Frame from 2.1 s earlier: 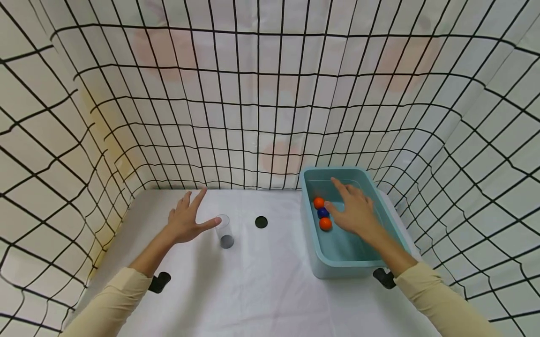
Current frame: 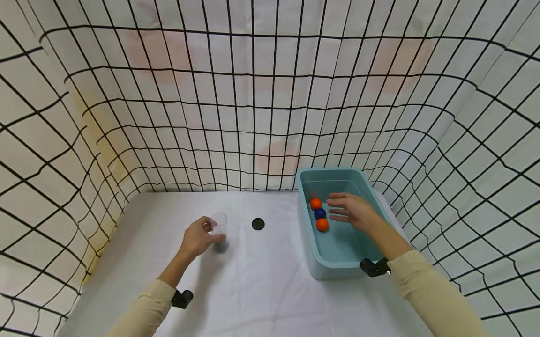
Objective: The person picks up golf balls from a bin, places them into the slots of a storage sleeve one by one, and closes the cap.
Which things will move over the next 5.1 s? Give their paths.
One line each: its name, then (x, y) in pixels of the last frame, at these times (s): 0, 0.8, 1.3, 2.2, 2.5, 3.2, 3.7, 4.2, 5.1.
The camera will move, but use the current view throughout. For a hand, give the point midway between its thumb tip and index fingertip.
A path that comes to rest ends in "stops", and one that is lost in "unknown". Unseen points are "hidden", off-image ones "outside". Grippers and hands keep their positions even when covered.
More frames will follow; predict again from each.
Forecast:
clear plastic sleeve tube: (219, 231) (225, 217) (228, 221) (230, 219) (230, 219) (230, 218) (239, 211) (251, 212) (258, 213)
orange golf ball: (322, 225) (322, 225) (322, 225) (322, 225) (322, 225) (325, 217) (322, 195) (296, 190) (274, 200)
left hand: (224, 231) (231, 216) (234, 221) (236, 219) unknown
right hand: (333, 197) (333, 187) (329, 202) (326, 218) (325, 219) (326, 211) (322, 190) (298, 186) (277, 194)

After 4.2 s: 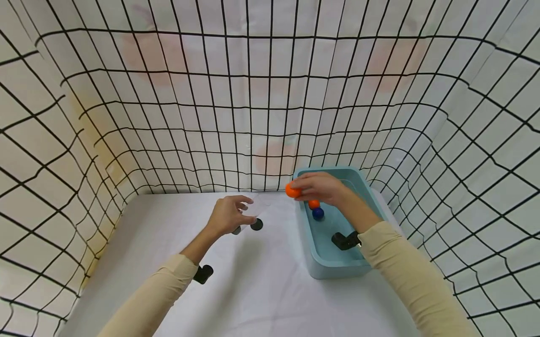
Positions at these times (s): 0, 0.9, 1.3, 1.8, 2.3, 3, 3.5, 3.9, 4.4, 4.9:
clear plastic sleeve tube: (249, 213) (256, 213) (256, 213) (256, 214) (244, 217) (234, 220) (231, 221) (229, 222) (227, 222) (232, 221)
orange golf ball: (293, 190) (271, 200) (271, 199) (244, 229) (233, 232) (223, 235) (220, 236) (218, 237) (216, 237) (221, 235)
blue golf ball: (318, 213) (318, 213) (318, 213) (318, 213) (318, 213) (318, 213) (318, 213) (318, 213) (316, 214) (319, 193)
left hand: (259, 211) (265, 213) (265, 212) (264, 213) (253, 215) (242, 218) (239, 219) (237, 220) (235, 220) (240, 218)
right hand: (295, 186) (274, 194) (274, 194) (277, 193) (303, 183) (323, 200) (326, 206) (324, 209) (322, 210) (324, 189)

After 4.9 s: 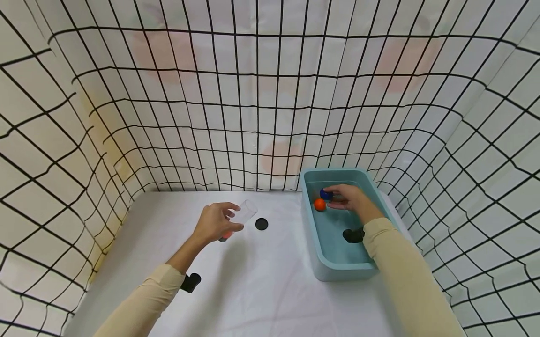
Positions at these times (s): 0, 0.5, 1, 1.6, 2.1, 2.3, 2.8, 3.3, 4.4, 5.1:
clear plastic sleeve tube: (238, 220) (250, 217) (261, 214) (264, 206) (264, 206) (264, 206) (258, 207) (249, 206) (241, 210) (239, 210)
orange golf ball: (227, 234) (239, 232) (249, 230) hidden hidden hidden (246, 221) (238, 221) (230, 224) (228, 225)
blue golf ball: (326, 194) (323, 180) (295, 192) (279, 188) (278, 188) (269, 196) (256, 201) (251, 198) (241, 202) (240, 202)
left hand: (246, 217) (258, 216) (269, 215) (272, 207) (272, 206) (272, 206) (266, 207) (257, 206) (248, 209) (246, 209)
right hand: (331, 190) (325, 176) (296, 189) (283, 191) (282, 191) (283, 190) (299, 179) (320, 176) (330, 194) (325, 195)

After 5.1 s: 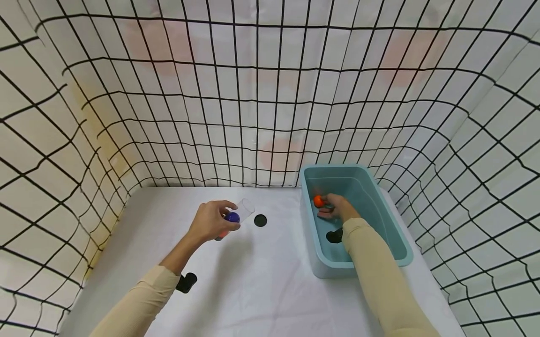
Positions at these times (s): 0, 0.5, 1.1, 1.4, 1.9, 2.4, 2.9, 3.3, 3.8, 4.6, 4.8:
clear plastic sleeve tube: (235, 218) (233, 218) (234, 219) (239, 219) (247, 217) (254, 215) (260, 215) (259, 215) (258, 215) (229, 215) (222, 214)
orange golf ball: (223, 234) (221, 234) (222, 235) (227, 234) (236, 233) (242, 230) (247, 231) (247, 230) (245, 230) (218, 229) (212, 229)
blue golf ball: (233, 219) (231, 218) (232, 220) (237, 219) (246, 217) (252, 215) (258, 215) (258, 215) (257, 215) (228, 214) (222, 213)
orange golf ball: (319, 200) (319, 201) (322, 198) (325, 192) (331, 181) (309, 180) (284, 198) (279, 203) (267, 209) (239, 207) (232, 206)
left hand: (243, 217) (241, 217) (242, 218) (247, 218) (256, 217) (262, 215) (269, 215) (270, 216) (268, 216) (239, 214) (232, 213)
right hand: (327, 200) (322, 200) (327, 195) (330, 188) (334, 177) (312, 179) (287, 194) (281, 200) (279, 199) (275, 191) (269, 188)

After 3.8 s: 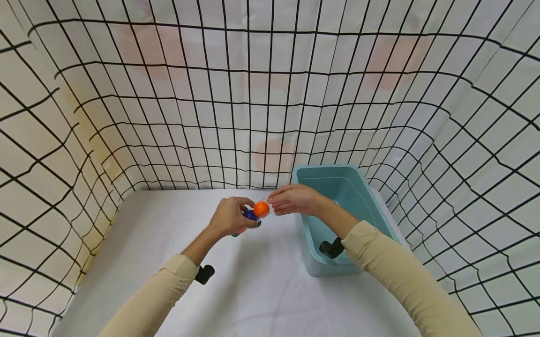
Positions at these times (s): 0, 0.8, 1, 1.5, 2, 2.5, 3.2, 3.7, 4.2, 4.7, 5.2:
clear plastic sleeve tube: (251, 215) (223, 216) (217, 215) (208, 216) (204, 217) (204, 216) (206, 216) (216, 223) (228, 226) (231, 227) (235, 229)
black round cap: (256, 223) (256, 223) (256, 223) (256, 223) (256, 223) (253, 220) (256, 218) (258, 208) (254, 211) (253, 216) (251, 214)
orange golf ball: (240, 230) (213, 230) (207, 230) (199, 231) (195, 231) (194, 230) (198, 231) (208, 237) hidden hidden hidden
blue golf ball: (251, 215) (222, 215) (216, 214) (207, 215) (204, 216) (203, 215) (205, 215) (215, 222) (227, 225) (231, 227) (234, 228)
orange golf ball: (261, 209) (233, 207) (226, 206) (218, 207) (213, 208) (212, 206) (215, 207) (224, 214) (236, 217) (239, 220) (243, 221)
left hand: (262, 216) (233, 215) (226, 214) (218, 214) (214, 214) (213, 213) (215, 213) (224, 221) (237, 224) (241, 227) (245, 227)
right hand: (272, 199) (268, 191) (262, 189) (255, 197) (258, 212) (258, 218) (259, 218) (263, 207) (259, 210) (256, 215) (252, 214)

